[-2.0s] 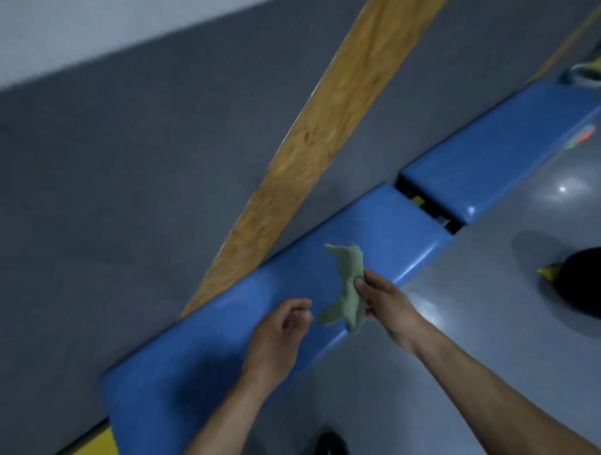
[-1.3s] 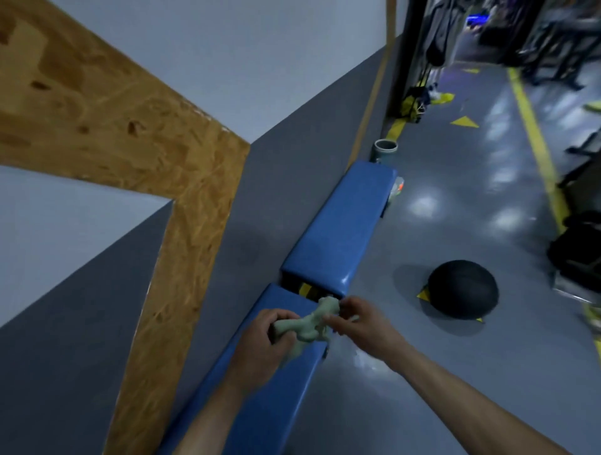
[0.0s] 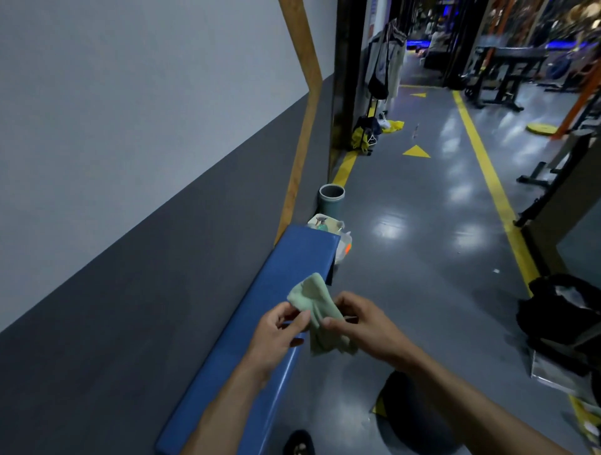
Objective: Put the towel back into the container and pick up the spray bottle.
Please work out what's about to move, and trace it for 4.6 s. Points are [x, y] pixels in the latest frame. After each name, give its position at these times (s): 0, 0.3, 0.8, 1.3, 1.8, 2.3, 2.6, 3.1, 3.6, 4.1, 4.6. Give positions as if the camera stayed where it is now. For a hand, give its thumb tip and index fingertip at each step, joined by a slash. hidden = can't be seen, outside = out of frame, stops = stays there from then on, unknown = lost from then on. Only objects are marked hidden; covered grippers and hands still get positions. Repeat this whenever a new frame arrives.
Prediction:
light green towel: [319, 314] [340, 235] [378, 183] [352, 174] [340, 173] [347, 197] [348, 217] [335, 233] stops
teal spray bottle with grey trigger head: [322, 225] [322, 225] [322, 225] [322, 225] [322, 225] [322, 225] [322, 225] [322, 225] [328, 226] [331, 216] [337, 213]
left hand: [308, 313]/[309, 311] [336, 236]/[329, 237] [375, 188]/[368, 183] [351, 177]/[349, 177] [340, 175]/[336, 178] [345, 203]/[343, 202] [346, 222]/[345, 221] [340, 223]/[341, 224] [328, 220]/[327, 221] [323, 210]/[322, 211] [326, 211]/[325, 213]
right hand: [325, 321]/[333, 318] [344, 242]/[350, 243] [382, 186]/[387, 187] [356, 172]/[357, 173] [347, 171]/[343, 169] [352, 196]/[348, 195] [348, 217]/[346, 218] [326, 222]/[322, 217] [326, 218]/[327, 221] [326, 210]/[326, 213] [330, 214]/[326, 215]

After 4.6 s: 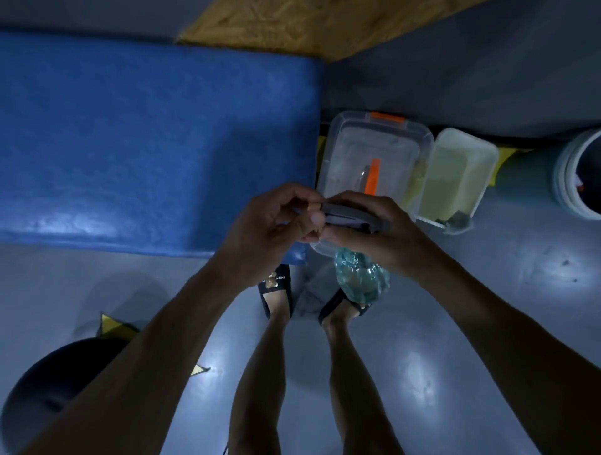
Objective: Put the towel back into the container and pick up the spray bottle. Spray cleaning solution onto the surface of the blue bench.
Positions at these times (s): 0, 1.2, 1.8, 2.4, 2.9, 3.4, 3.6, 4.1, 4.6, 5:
teal spray bottle with grey trigger head: [359, 263] [353, 306] [417, 313] [403, 262] [397, 186] [318, 307] [310, 265] [291, 198] [231, 244] [210, 120]
left hand: [322, 214]/[322, 208] [272, 253]/[278, 294] [229, 297]/[260, 315] [218, 309]/[251, 326] [159, 286]/[203, 304] [96, 304]/[149, 320] [65, 309]/[117, 328] [34, 296]/[97, 314] outside/[41, 282] outside
right hand: [326, 232]/[320, 217] [310, 294]/[299, 292] [369, 293]/[385, 299] [358, 232]/[364, 232] [343, 132]/[352, 139] [246, 276]/[240, 278] [222, 230]/[234, 214] [193, 153]/[211, 153] [136, 200]/[150, 200] [97, 68]/[118, 67]

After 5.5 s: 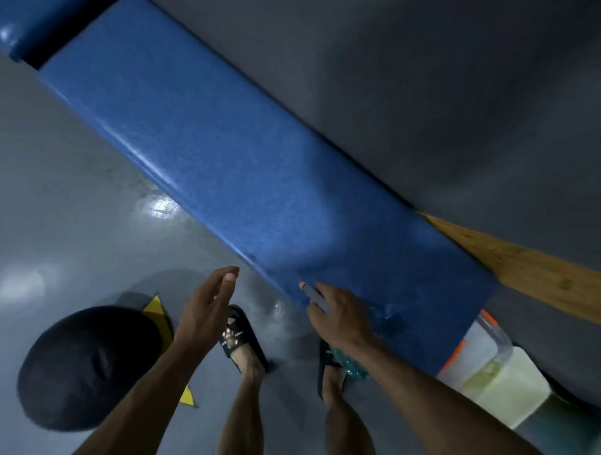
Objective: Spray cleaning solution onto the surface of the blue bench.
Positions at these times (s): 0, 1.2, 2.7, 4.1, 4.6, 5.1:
teal spray bottle with grey trigger head: [345, 355] [262, 281] [245, 153] [104, 143] [155, 65] [86, 108]
left hand: [230, 274]/[241, 268] [125, 209]/[150, 214] [80, 115]/[114, 136] outside/[31, 95] [7, 53]/[35, 70] outside/[18, 71]
right hand: [312, 304]/[322, 306] [252, 233]/[247, 237] [233, 106]/[238, 121] [94, 112]/[99, 116] [145, 26]/[151, 39] [74, 87]/[76, 90]

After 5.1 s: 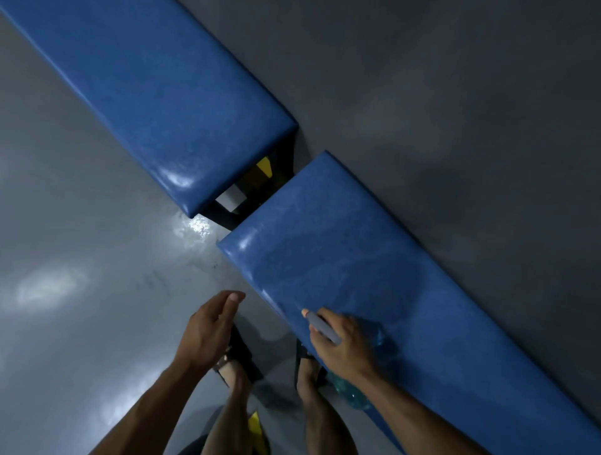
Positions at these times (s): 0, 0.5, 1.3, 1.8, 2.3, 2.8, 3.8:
teal spray bottle with grey trigger head: [347, 383] [343, 285] [222, 330] [209, 264] [258, 191] [193, 203] [124, 177]
left hand: [235, 294]/[246, 296] [189, 280]/[205, 283] [108, 250]/[132, 255] [94, 217]/[118, 225] [127, 170]/[145, 180] [111, 146]/[127, 155] [37, 119]/[64, 139]
right hand: [312, 328]/[317, 335] [331, 231]/[334, 229] [217, 272]/[218, 278] [202, 213]/[202, 217] [255, 140]/[254, 144] [175, 155]/[186, 159] [115, 136]/[125, 137]

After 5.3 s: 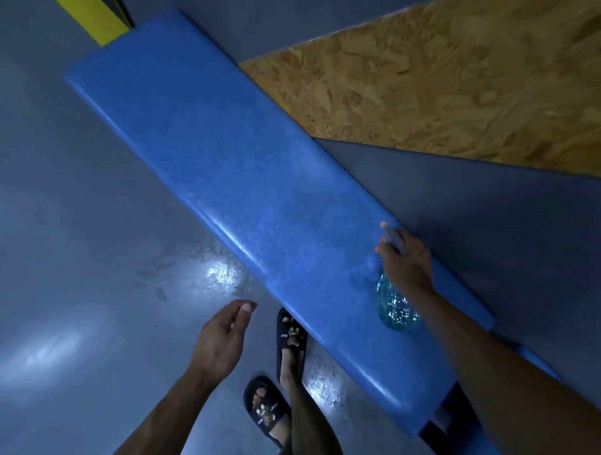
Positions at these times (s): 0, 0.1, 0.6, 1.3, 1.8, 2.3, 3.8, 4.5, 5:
teal spray bottle with grey trigger head: [396, 298] [397, 291] [331, 330] [330, 238] [227, 258] [245, 179] [138, 144] [141, 51] [40, 91]
left hand: [247, 305]/[256, 306] [250, 291]/[257, 295] [231, 260]/[240, 265] [187, 232]/[200, 238] [132, 209]/[145, 214] [95, 189]/[112, 197] [61, 101]/[75, 110] [10, 66]/[29, 76] outside
right hand: [385, 242]/[387, 249] [384, 233]/[381, 237] [300, 283]/[298, 278] [314, 192]/[321, 197] [218, 212]/[228, 216] [237, 133]/[236, 139] [124, 111]/[128, 114] [131, 7]/[138, 20] [52, 58]/[53, 61]

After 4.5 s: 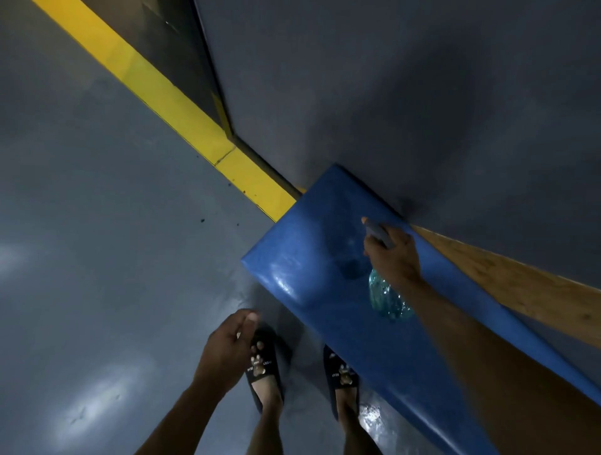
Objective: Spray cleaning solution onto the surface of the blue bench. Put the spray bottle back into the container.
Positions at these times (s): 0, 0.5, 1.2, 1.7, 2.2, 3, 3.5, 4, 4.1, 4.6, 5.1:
teal spray bottle with grey trigger head: [387, 289] [320, 376] outside hidden hidden hidden hidden hidden hidden hidden outside
left hand: [253, 317]/[261, 316] [215, 305]/[227, 305] outside unknown
right hand: [368, 236]/[366, 241] [301, 310]/[306, 318] outside unknown

